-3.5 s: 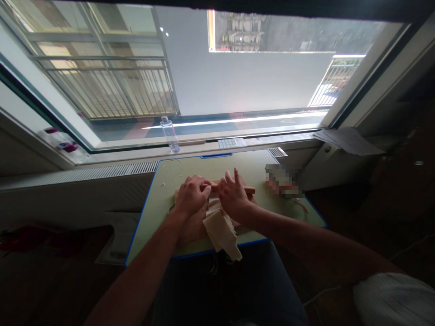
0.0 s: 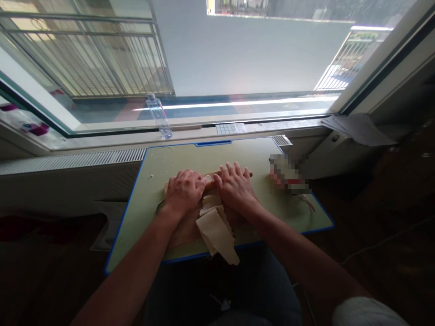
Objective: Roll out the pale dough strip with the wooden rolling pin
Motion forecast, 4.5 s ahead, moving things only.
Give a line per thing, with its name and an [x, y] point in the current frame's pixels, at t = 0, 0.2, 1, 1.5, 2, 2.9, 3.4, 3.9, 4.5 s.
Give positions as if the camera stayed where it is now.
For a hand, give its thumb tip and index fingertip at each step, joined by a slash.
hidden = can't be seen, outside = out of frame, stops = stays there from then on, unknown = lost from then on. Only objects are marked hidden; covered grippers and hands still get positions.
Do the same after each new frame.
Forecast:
wooden rolling pin: [216, 181] [219, 184] [219, 182] [218, 179] [219, 190] [216, 189] [212, 176] [215, 186] [214, 173]
left hand: [204, 180]/[201, 181] [199, 177]/[199, 175] [201, 171]/[202, 165] [201, 169]/[203, 164] [202, 184]/[202, 176] [202, 182]/[201, 173] [202, 162]/[200, 157] [203, 177]/[202, 171] [203, 157]/[200, 155]
right hand: [216, 177]/[221, 168] [216, 177]/[219, 168] [216, 170]/[216, 162] [215, 168]/[217, 163] [219, 190]/[221, 175] [223, 174]/[227, 172] [218, 156]/[224, 156] [225, 175]/[228, 171] [217, 158]/[224, 154]

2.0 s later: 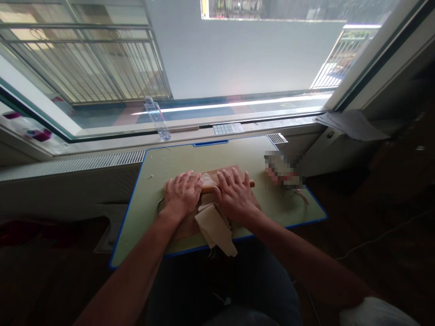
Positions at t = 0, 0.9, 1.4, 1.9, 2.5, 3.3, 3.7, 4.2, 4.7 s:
wooden rolling pin: [216, 187] [214, 186] [210, 174] [213, 184] [212, 172] [213, 185] [211, 175] [212, 177] [212, 179]
left hand: [200, 182]/[200, 175] [200, 180]/[199, 172] [199, 161]/[198, 157] [201, 175]/[200, 169] [201, 156]/[198, 154] [202, 177]/[200, 173] [203, 161]/[202, 162] [204, 164]/[203, 164] [205, 177]/[206, 177]
right hand: [216, 187]/[218, 173] [220, 172]/[224, 169] [215, 155]/[222, 155] [222, 172]/[225, 169] [214, 157]/[221, 153] [221, 176]/[225, 173] [218, 166]/[222, 164] [217, 170]/[220, 167] [222, 185]/[218, 179]

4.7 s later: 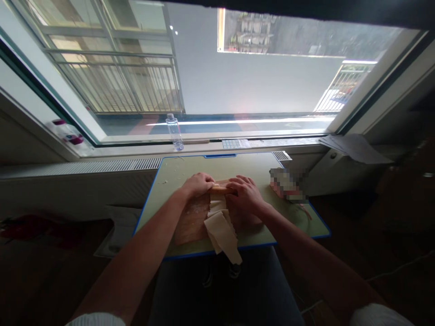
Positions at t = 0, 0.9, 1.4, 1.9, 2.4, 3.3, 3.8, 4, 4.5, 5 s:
left hand: [214, 186]/[215, 186] [216, 175]/[217, 175] [206, 188]/[207, 182] [209, 173]/[211, 168] [210, 180]/[210, 176] [211, 168]/[210, 164] [210, 181]/[210, 177] [210, 187]/[208, 180] [210, 177]/[209, 173] [212, 168]/[209, 164]
right hand: [229, 195]/[226, 189] [233, 192]/[230, 187] [227, 187]/[231, 186] [223, 171]/[228, 167] [226, 181]/[231, 174] [222, 167]/[229, 164] [227, 182]/[232, 176] [228, 189]/[235, 178] [224, 177]/[230, 172] [221, 167]/[229, 164]

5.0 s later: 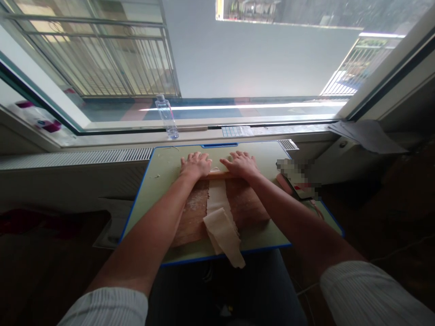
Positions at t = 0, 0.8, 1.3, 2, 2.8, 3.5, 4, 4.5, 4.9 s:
wooden rolling pin: [220, 176] [221, 183] [220, 174] [222, 187] [221, 175] [222, 185] [244, 191] [244, 183] [245, 174]
left hand: [210, 159]/[207, 155] [210, 174]/[208, 168] [209, 157]/[206, 154] [211, 178]/[208, 170] [211, 160]/[209, 157] [211, 169]/[204, 169] [226, 177]/[220, 175] [237, 179]/[232, 175] [212, 193]/[208, 186]
right hand: [221, 159]/[229, 155] [226, 174]/[232, 167] [220, 157]/[229, 155] [229, 178]/[236, 168] [221, 161]/[228, 156] [223, 177]/[228, 168] [255, 199]/[255, 195] unknown

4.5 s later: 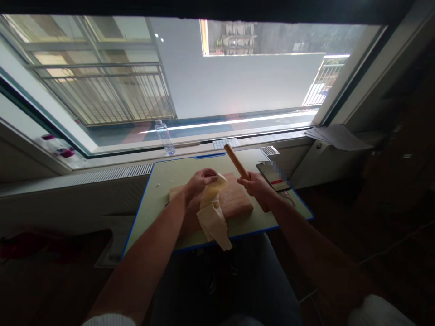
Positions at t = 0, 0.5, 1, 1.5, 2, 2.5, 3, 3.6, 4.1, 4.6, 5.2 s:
wooden rolling pin: [229, 183] [227, 175] [230, 169] [235, 162] [237, 181] [231, 186] [236, 189] [230, 182] [234, 189] [232, 184] [230, 183]
pale dough strip: [213, 211] [212, 212] [214, 212] [216, 209] [194, 202] [191, 199] [183, 199] stops
left hand: [221, 178]/[218, 176] [203, 193]/[200, 189] [209, 218]/[206, 212] [213, 213]/[209, 211] [191, 202]/[191, 195] [185, 197]/[187, 189] [215, 183]/[215, 182] [212, 177]/[214, 171] [218, 185]/[215, 179] [215, 178]/[214, 173] [217, 177]/[217, 175]

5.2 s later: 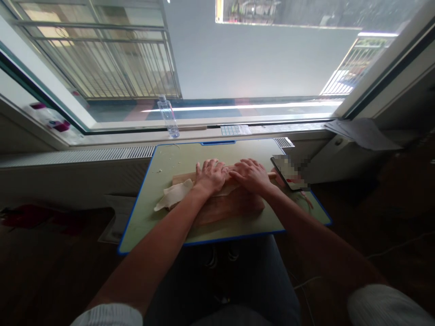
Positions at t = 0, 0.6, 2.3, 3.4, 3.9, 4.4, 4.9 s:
wooden rolling pin: [240, 176] [238, 187] [234, 179] [234, 181] [234, 180] [235, 180] [244, 173]
pale dough strip: [188, 188] [188, 188] [196, 189] [195, 196] [195, 197] [195, 197] [214, 180]
left hand: [227, 168]/[225, 164] [220, 174]/[221, 174] [190, 195]/[186, 182] [190, 200]/[184, 194] unknown
right hand: [232, 172]/[236, 165] [236, 190]/[240, 185] [236, 186]/[241, 185] [237, 187]/[241, 187] [237, 187]/[241, 187] [238, 187]/[242, 189] [246, 180]/[248, 184]

